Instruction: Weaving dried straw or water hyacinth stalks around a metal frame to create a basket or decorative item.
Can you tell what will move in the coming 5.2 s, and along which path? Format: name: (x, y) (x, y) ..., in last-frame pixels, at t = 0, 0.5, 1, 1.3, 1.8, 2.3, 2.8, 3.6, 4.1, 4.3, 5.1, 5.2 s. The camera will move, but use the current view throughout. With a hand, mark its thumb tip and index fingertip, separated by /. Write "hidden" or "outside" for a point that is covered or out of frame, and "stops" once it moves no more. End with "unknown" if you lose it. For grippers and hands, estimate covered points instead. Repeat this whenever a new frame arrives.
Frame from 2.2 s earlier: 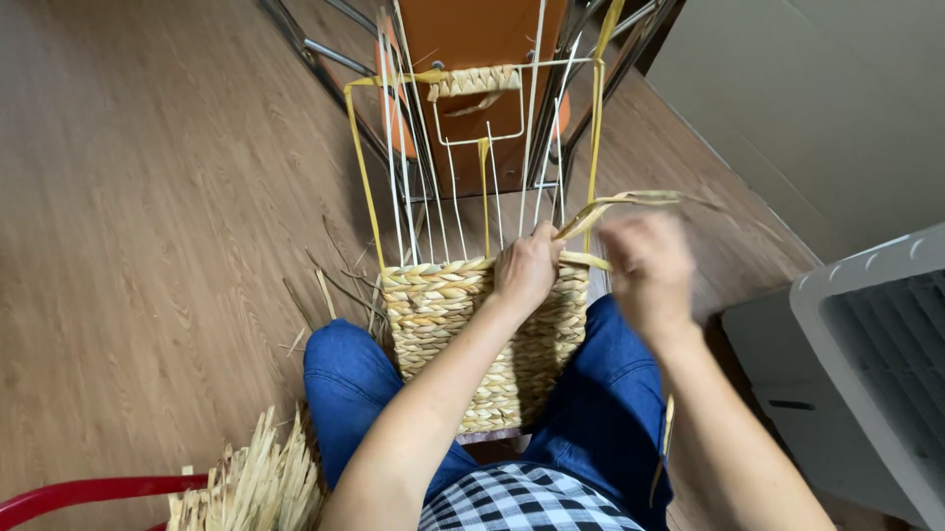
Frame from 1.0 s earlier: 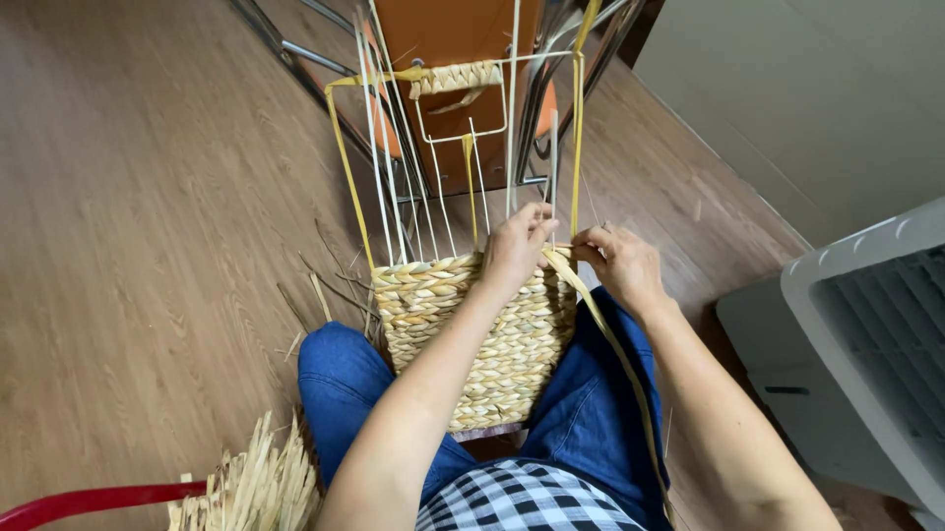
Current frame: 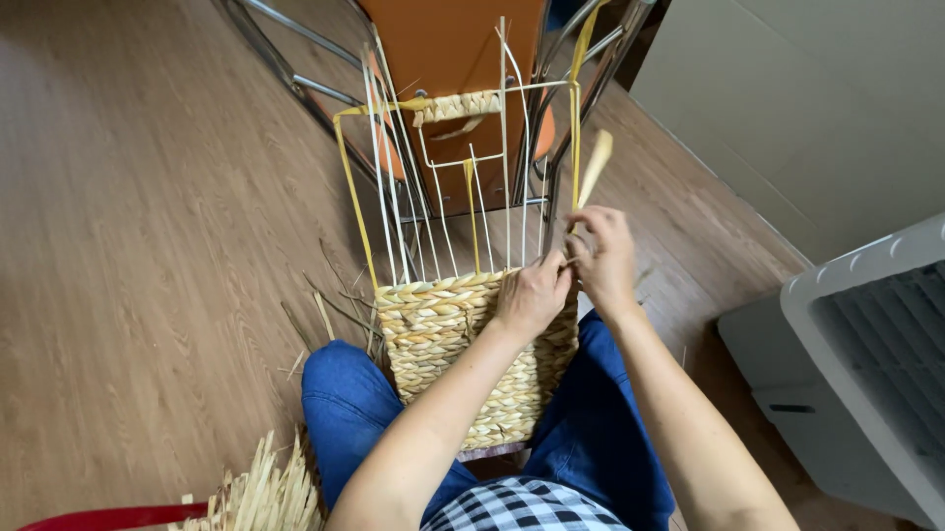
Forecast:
dried water hyacinth stalk: (592, 170) (680, 223) (587, 221) (638, 270) (630, 318) (598, 268) (607, 259) (550, 218) (547, 265) (551, 293) (564, 335) (564, 335)
dried water hyacinth stalk: hidden hidden hidden hidden (791, 243) (610, 364) (581, 369) (539, 392) (522, 393) (477, 332) (591, 334) (626, 358)
left hand: (569, 266)/(560, 261) (563, 252)/(571, 251) (560, 237)/(567, 236) (525, 211)/(527, 197) (601, 272)/(589, 257) (568, 241)/(570, 251) (573, 249)/(575, 253) (560, 244)/(548, 242) (554, 288)/(565, 279) (543, 309)/(566, 310) (570, 252)/(559, 253) (580, 272)/(570, 273)
right hand: (574, 234)/(579, 215) (580, 242)/(568, 223) (614, 233)/(603, 237) (684, 240)/(673, 242) (724, 246)/(697, 253) (591, 270)/(589, 260) (586, 260)/(587, 252) (576, 266)/(570, 252) (571, 256)/(563, 235) (565, 249)/(566, 237) (571, 242)/(567, 238) (566, 240)/(562, 239)

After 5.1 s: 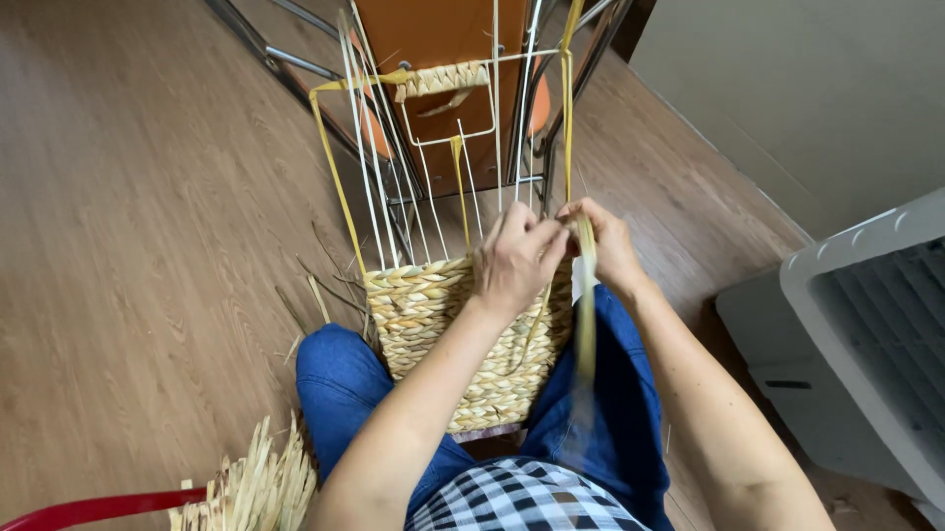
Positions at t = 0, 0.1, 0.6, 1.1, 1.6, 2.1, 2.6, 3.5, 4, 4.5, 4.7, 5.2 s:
dried water hyacinth stalk: (532, 327) (532, 327) (532, 327) (532, 327) (476, 258) (440, 214) (471, 188) (468, 284) (468, 284) (468, 284) (468, 284) hidden
dried water hyacinth stalk: (586, 317) (620, 341) (411, 130) (424, 286) (410, 287) (395, 301) (414, 306) (431, 303) (431, 303) (431, 303) (431, 303) (401, 304)
dried water hyacinth stalk: hidden hidden hidden hidden hidden hidden hidden hidden hidden (248, 458) (231, 415) (385, 331)
left hand: (563, 234)/(552, 236) (573, 255)/(563, 256) (552, 261)/(556, 230) (501, 260)/(498, 250) (543, 252)/(543, 241) (541, 238)/(524, 237) (550, 259)/(551, 253) (249, 430)/(232, 423) (265, 495)/(252, 488) (243, 449)/(244, 439) (235, 383)/(241, 364) (516, 238)/(521, 222)
right hand: (566, 225)/(562, 221) (560, 223)/(556, 221) (552, 231)/(552, 223) (551, 229)/(554, 227) (571, 208)/(564, 211) (538, 236)/(542, 228) (543, 232)/(544, 230) (547, 234)/(550, 233) (550, 237)/(552, 235) (549, 233)/(551, 232) (550, 233)/(551, 231) (558, 236)/(560, 236)

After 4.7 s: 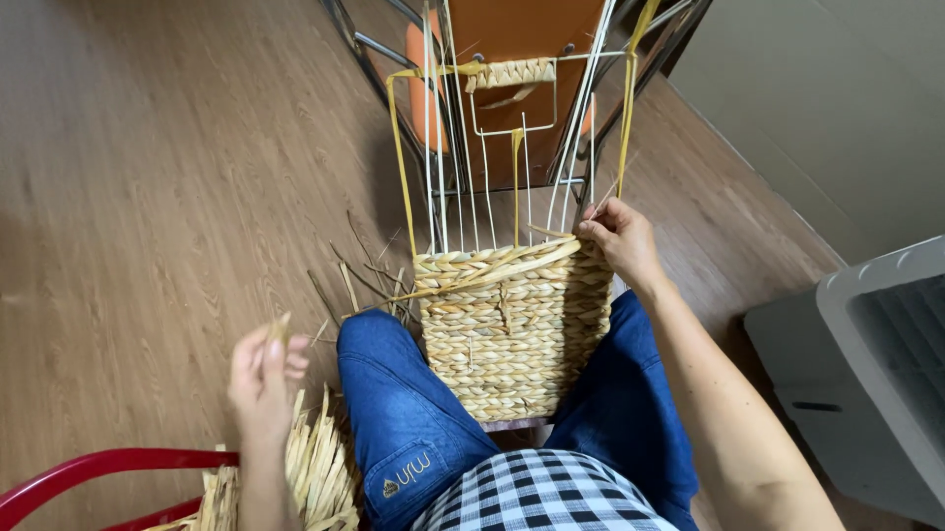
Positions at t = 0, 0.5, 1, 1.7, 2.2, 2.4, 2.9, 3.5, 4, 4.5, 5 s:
dried water hyacinth stalk: (464, 285) (432, 285) (432, 286) (434, 283) (436, 277) (435, 275) hidden hidden hidden hidden hidden
dried water hyacinth stalk: (272, 376) (423, 305) (431, 308) (422, 295) (410, 291) (409, 285) (413, 250) (460, 188) (432, 221) (418, 278) (434, 233)
left hand: (278, 346)/(282, 328) (555, 222)/(561, 207) (573, 221)/(569, 214) (566, 230)/(559, 219) (566, 246)/(567, 226) (547, 241)/(558, 222) (529, 204)/(520, 208) (535, 187)/(548, 192) (510, 235)/(506, 227) (519, 240)/(516, 230) (535, 216)/(530, 213)
right hand: (584, 223)/(586, 221) (593, 226)/(595, 226) (592, 228)/(594, 228) (583, 236)/(590, 230) (577, 202)/(582, 202) (583, 202)/(586, 203) (556, 229)/(561, 220) (565, 212)/(564, 214) (563, 214)/(566, 211) (554, 230)/(550, 214) (548, 220)/(553, 215)

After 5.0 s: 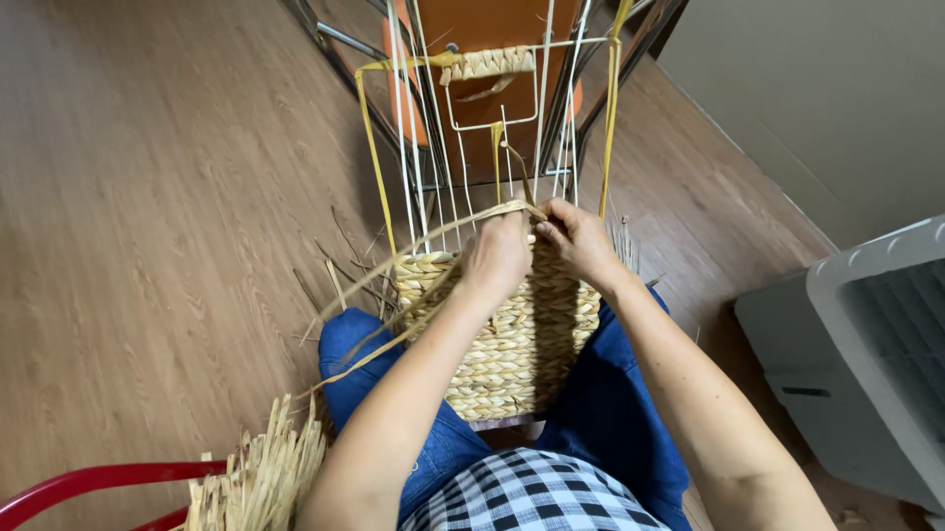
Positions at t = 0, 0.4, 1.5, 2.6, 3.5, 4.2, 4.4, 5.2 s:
dried water hyacinth stalk: (421, 240) (372, 145) (429, 262) (391, 296) (383, 206) (610, 151) (537, 162) (430, 210)
left hand: (524, 221)/(519, 217) (518, 198)/(527, 208) (496, 257)/(500, 247) (475, 250)/(466, 241) (478, 224)/(461, 218) (494, 214)/(498, 212) (472, 248)/(477, 249) (378, 238)/(389, 241)
right hand: (538, 225)/(542, 220) (540, 219)/(537, 221) (535, 231)/(534, 219) (519, 236)/(516, 232) (514, 229)/(518, 225) (515, 232)/(512, 229) (516, 226)/(510, 212) (506, 301)/(493, 281)

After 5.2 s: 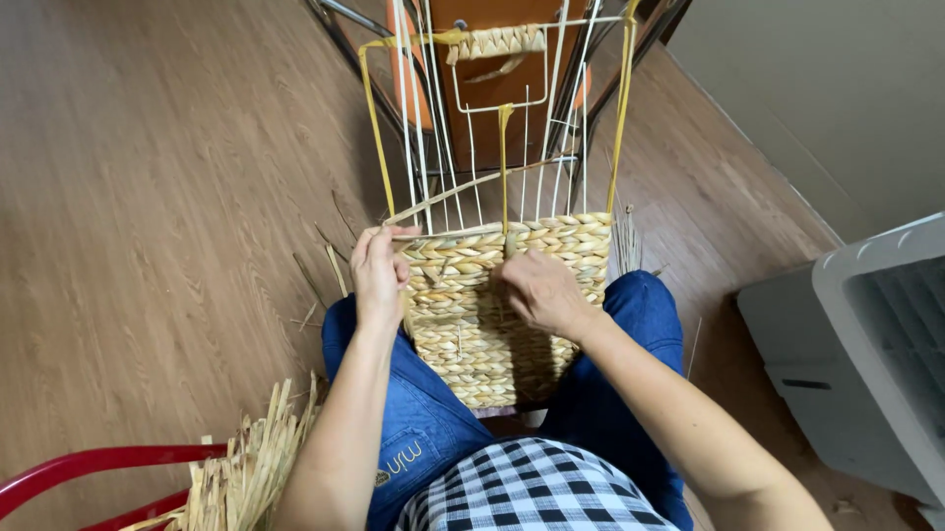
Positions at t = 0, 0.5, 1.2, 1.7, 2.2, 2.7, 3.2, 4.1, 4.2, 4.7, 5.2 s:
dried water hyacinth stalk: (436, 202) (317, 253) (349, 264) (359, 252) (363, 239) (388, 238) (353, 236) hidden hidden hidden hidden
left hand: (384, 230)/(395, 233) (199, 240)/(173, 240) (495, 229)/(502, 225) (503, 229)/(500, 228) (502, 226)/(505, 226) (522, 276)/(498, 216) (473, 222)/(461, 210) (455, 240)/(452, 231) (467, 242)/(456, 222) (460, 247)/(468, 234) (465, 230)/(471, 223)
right hand: (511, 294)/(499, 275) (534, 256)/(525, 256) (521, 224)/(523, 213) (520, 222)/(521, 213) (523, 221)/(523, 213) (529, 223)/(523, 212) (499, 234)/(495, 220) (495, 230)/(493, 224) (497, 220)/(502, 214) (498, 223)/(489, 214) (487, 224)/(493, 219)

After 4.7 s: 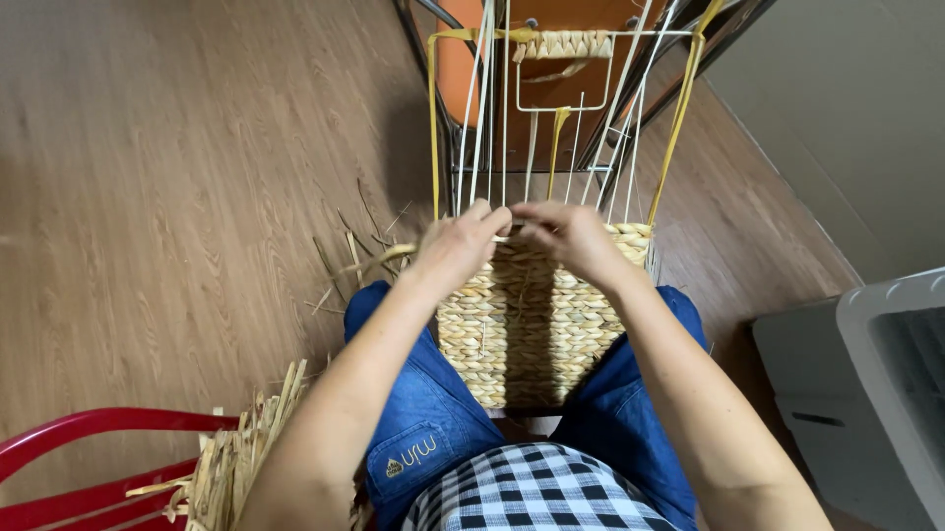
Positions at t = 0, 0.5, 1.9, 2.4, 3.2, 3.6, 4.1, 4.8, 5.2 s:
dried water hyacinth stalk: hidden hidden hidden hidden hidden hidden hidden (220, 405) (374, 277)
left hand: (491, 239)/(501, 226) (497, 222)/(502, 216) (507, 251)/(483, 240) (488, 223)/(478, 214) (491, 229)/(492, 215) (405, 240)/(404, 227) (249, 454)/(234, 449) (223, 330)/(213, 310) (484, 233)/(481, 222)
right hand: (533, 218)/(524, 208) (518, 219)/(525, 214) (516, 212)/(521, 205) (491, 227)/(495, 218) (493, 231)/(495, 222) (496, 213)/(503, 210) (496, 218)/(502, 215) (500, 218)/(505, 214) (512, 233)/(519, 232)

